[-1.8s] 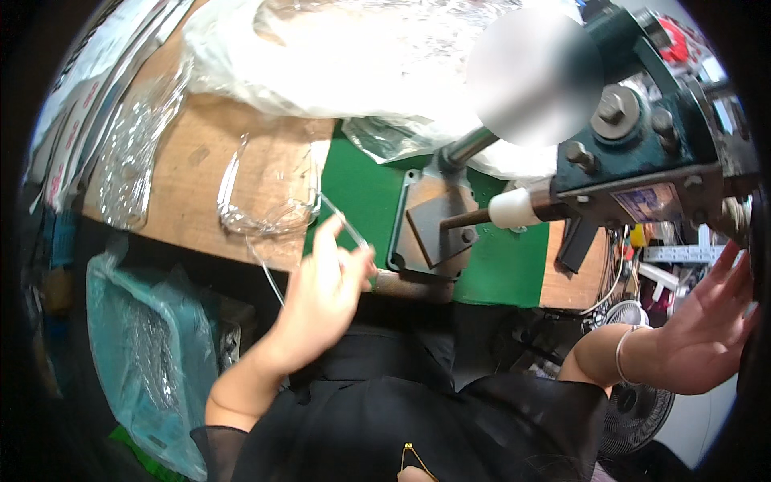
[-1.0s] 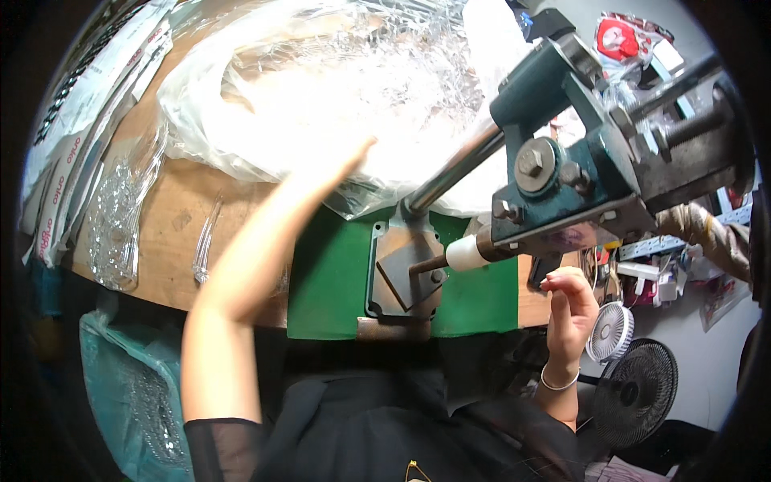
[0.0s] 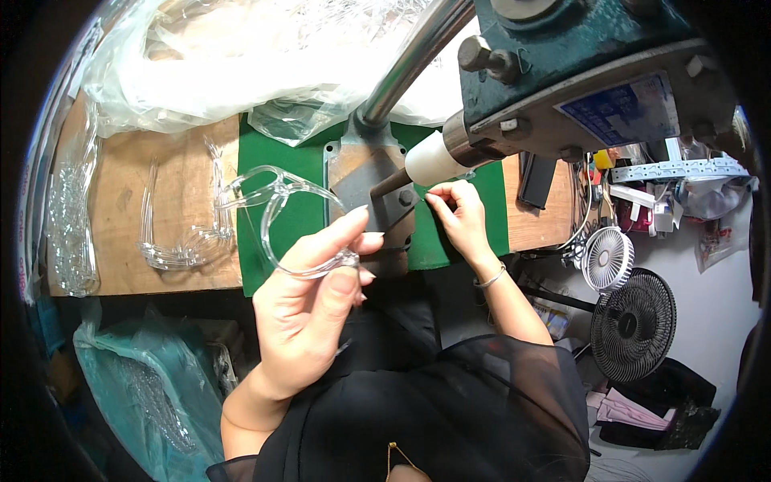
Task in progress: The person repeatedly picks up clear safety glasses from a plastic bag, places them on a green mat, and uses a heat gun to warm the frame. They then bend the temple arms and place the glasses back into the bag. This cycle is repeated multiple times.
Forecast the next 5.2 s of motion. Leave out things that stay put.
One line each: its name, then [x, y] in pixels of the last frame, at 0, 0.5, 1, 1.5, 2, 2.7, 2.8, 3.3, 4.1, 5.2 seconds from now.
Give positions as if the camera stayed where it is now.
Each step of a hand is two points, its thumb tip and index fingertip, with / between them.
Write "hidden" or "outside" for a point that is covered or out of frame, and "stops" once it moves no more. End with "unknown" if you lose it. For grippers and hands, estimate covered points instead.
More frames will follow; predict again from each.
clear plastic glasses frame: [284, 199] [363, 238] [354, 240] [356, 241] [358, 249] [347, 241] [353, 243] [389, 148] [283, 154] [348, 279]
left hand: [351, 272]/[352, 211] [422, 319]/[411, 226] [423, 318]/[413, 235] [426, 319]/[415, 234] [422, 324]/[412, 238] [424, 326]/[412, 238] [425, 327]/[413, 234] [469, 200]/[420, 118] [343, 258]/[385, 214] [414, 314]/[406, 236]
right hand: [431, 198]/[436, 197] [425, 267]/[435, 256] [414, 288]/[423, 273] [418, 293]/[423, 278] [415, 292]/[422, 281] [415, 290]/[422, 275] [417, 290]/[425, 272] unknown

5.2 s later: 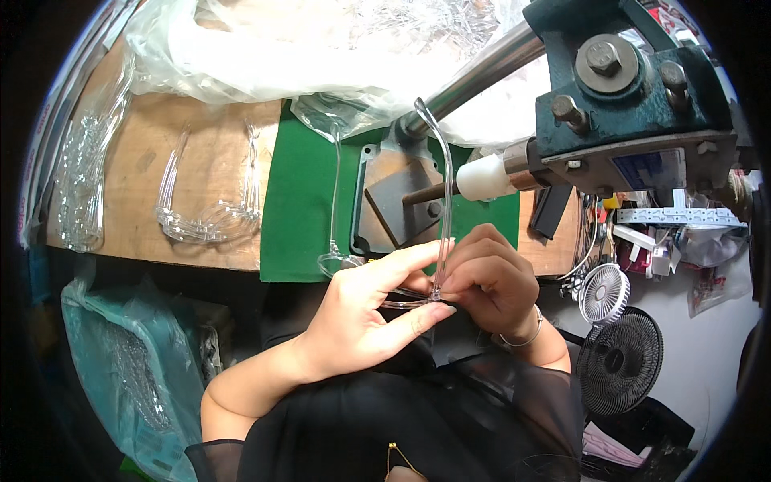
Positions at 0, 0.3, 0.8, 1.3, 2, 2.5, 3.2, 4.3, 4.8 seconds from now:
clear plastic glasses frame: [385, 275] [390, 278] [394, 281] [399, 290] [469, 188] [298, 258] [208, 201] stops
cloth-wrapped press lever: [743, 193] [743, 193] [743, 193] [743, 193] [721, 287] hidden hidden hidden hidden
left hand: [440, 316]/[442, 243] [441, 319]/[447, 245] [446, 323]/[450, 246] [449, 325]/[447, 243] [507, 210]/[487, 146] [365, 256]/[327, 192] [369, 71]/[370, 47] outside [304, 8]/outside
right hand: [436, 290]/[448, 282] [440, 299]/[447, 282] [441, 301]/[452, 287] [452, 291]/[462, 276] [666, 464]/[700, 401] unknown

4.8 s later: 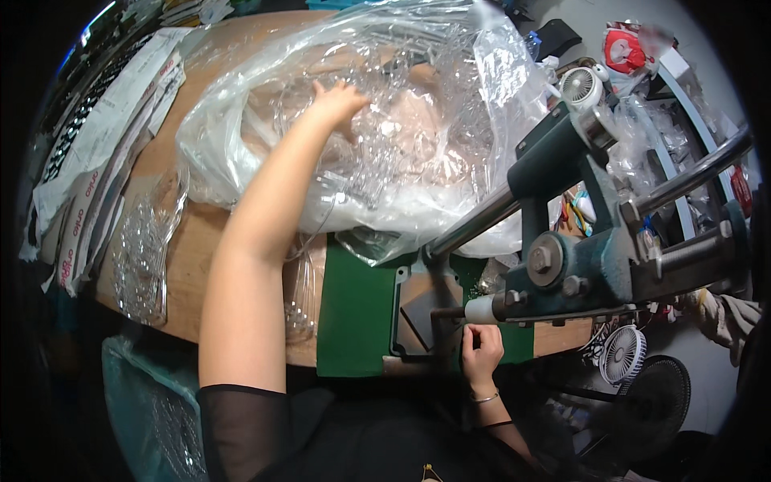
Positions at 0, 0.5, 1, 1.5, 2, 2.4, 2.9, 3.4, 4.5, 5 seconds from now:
clear plastic glasses frame: hidden hidden [307, 253] [353, 331] [395, 320] [395, 342] [405, 360] [414, 359] [421, 335] [465, 299]
cloth-wrapped press lever: [730, 317] [730, 317] [730, 317] [730, 317] [730, 317] [730, 317] [730, 317] [730, 317] [730, 317] [655, 358]
left hand: [346, 133]/[368, 104] [267, 242]/[291, 226] [270, 235]/[319, 212] [300, 292]/[295, 290] [405, 358]/[406, 301] [451, 386]/[439, 326] [449, 398]/[443, 339] [456, 404]/[452, 343] [472, 383]/[452, 307] [510, 329]/[488, 272]
right hand: [470, 327]/[473, 328] [469, 328]/[471, 329] [469, 332]/[472, 331] [490, 323]/[495, 305] [471, 319]/[476, 315] [479, 319]/[483, 318] [444, 375]/[451, 368] [449, 379]/[456, 371] [548, 343]/[528, 327] outside/[669, 445]

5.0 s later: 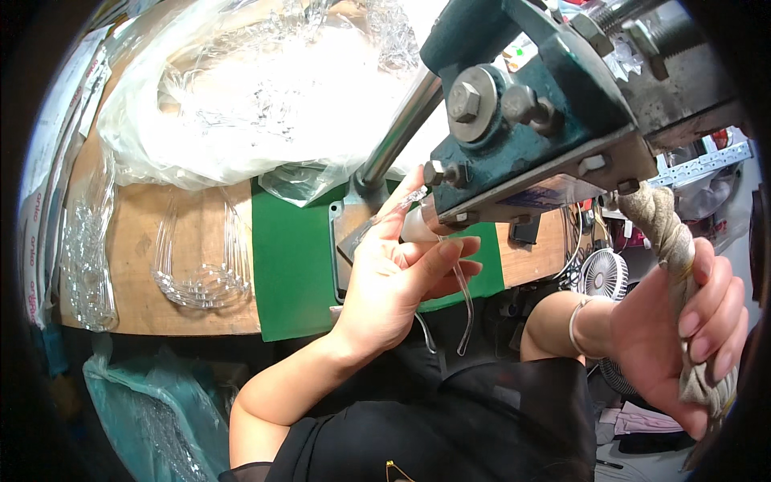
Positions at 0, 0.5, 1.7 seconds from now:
clear plastic glasses frame: [392, 217] [319, 231] [348, 316]
cloth-wrapped press lever: [676, 259] [709, 161] [703, 153]
left hand: [456, 245]/[417, 181] [397, 303]/[370, 217] [405, 336]/[391, 263]

